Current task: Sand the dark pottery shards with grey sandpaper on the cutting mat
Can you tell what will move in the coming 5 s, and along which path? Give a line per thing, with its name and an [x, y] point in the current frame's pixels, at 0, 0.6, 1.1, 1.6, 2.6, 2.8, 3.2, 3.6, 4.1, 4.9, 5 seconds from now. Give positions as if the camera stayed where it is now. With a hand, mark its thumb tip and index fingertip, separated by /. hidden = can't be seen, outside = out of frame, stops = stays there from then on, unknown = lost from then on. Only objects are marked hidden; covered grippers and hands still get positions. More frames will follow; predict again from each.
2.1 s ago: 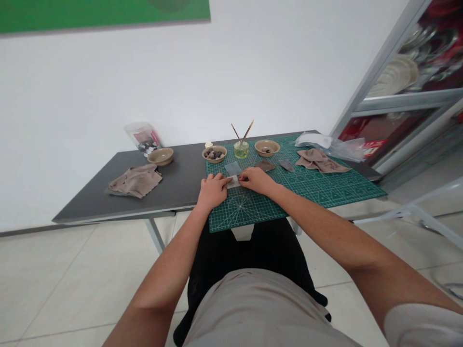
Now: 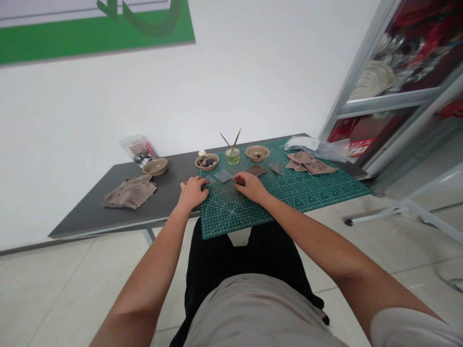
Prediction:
small dark pottery shard: [237, 180] [233, 185] [225, 188] [227, 190] [219, 181] [220, 182] stops
wooden-handled brush: [237, 140] [237, 140] [237, 140] [237, 138] [235, 139] [236, 136] [261, 142] [250, 172] [244, 178] stops
left hand: [205, 189]/[209, 185] [231, 192]/[234, 186] [226, 191]/[230, 188] [228, 194]/[232, 191] [225, 183]/[225, 180] [225, 184]/[224, 184] [226, 184]/[224, 179] [228, 186]/[224, 182] stops
right hand: [236, 186]/[233, 181] [235, 187]/[233, 182] [235, 165]/[236, 165] [234, 135]/[240, 133] [230, 135]/[235, 142] [231, 127]/[236, 136] [262, 133]/[263, 139] [257, 162]/[257, 167] [251, 168]/[252, 172] stops

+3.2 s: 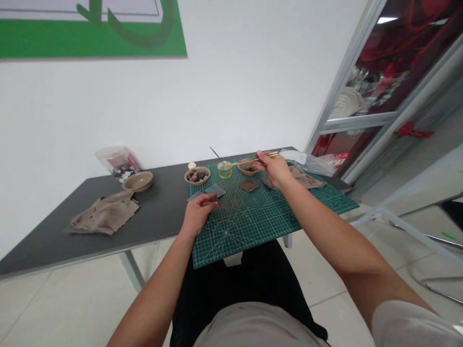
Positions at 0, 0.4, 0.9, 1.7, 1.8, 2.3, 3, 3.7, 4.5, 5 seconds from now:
wooden-handled brush: [255, 159] [244, 189] [238, 195] [239, 196] [239, 195] [253, 163] [237, 156] [237, 151] [227, 157] [227, 156]
right hand: [256, 149]/[256, 155] [251, 178]/[251, 183] [245, 184]/[246, 189] [246, 185]/[247, 189] [245, 185]/[247, 188] [253, 154]/[255, 160] [237, 147]/[240, 152] [237, 138]/[240, 145] [221, 154]/[227, 157] [218, 197]/[225, 188]

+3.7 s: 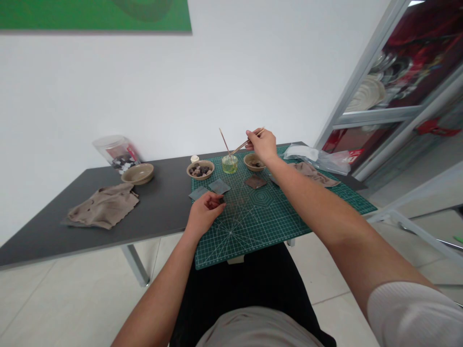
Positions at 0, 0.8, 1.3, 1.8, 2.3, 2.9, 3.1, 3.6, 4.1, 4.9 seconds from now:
wooden-handled brush: [245, 144] [234, 150] stops
right hand: [245, 130]/[249, 137] [227, 147]/[233, 150] [223, 194]/[231, 184] [216, 202]/[220, 187] [252, 168]/[254, 155] [256, 165]/[257, 159] [256, 165]/[256, 165] [256, 168]/[255, 166] [236, 165]/[239, 160] [226, 169]/[234, 157]

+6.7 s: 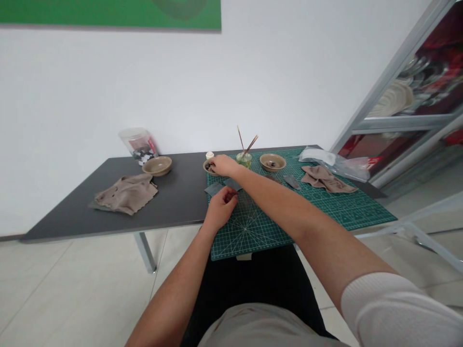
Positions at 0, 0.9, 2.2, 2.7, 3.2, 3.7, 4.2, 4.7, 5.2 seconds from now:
left hand: [236, 197]/[237, 196] [232, 189]/[231, 187] [243, 195]/[238, 194] stops
right hand: [211, 168]/[211, 167] [218, 170]/[218, 167] [238, 200]/[236, 195] [270, 187]/[272, 179] [278, 187]/[284, 180] [279, 184]/[278, 173] [259, 185]/[258, 178] [283, 188]/[286, 182] [296, 180]/[295, 180]

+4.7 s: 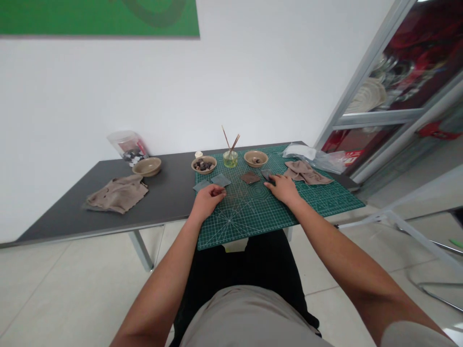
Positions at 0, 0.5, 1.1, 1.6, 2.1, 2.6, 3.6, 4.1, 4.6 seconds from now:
dark grey sandpaper piece: [268, 175] [274, 171] [243, 189] [245, 185] [248, 186] [236, 187] stops
right hand: [266, 182]/[269, 177] [277, 174]/[277, 175] [239, 190]/[241, 190] [239, 186]/[240, 181] [240, 189]/[244, 189] [227, 185]/[231, 182] [225, 185]/[235, 188] [227, 186]/[231, 189] [226, 187]/[230, 191]

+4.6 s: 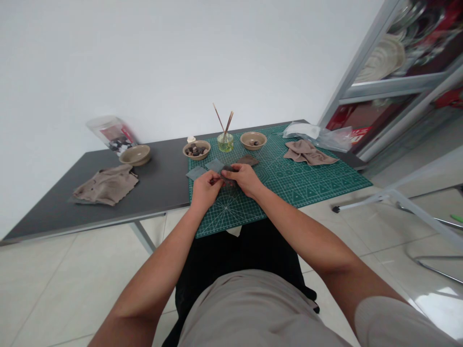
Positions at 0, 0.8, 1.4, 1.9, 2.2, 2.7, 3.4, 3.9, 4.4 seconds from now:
right hand: [219, 173]/[224, 177] [220, 174]/[224, 176] [221, 174]/[225, 173] [216, 180]/[217, 177] [220, 176]/[218, 175] [219, 176]/[220, 176] [218, 178]/[217, 170] [218, 175]/[221, 176] [216, 177]/[221, 176]

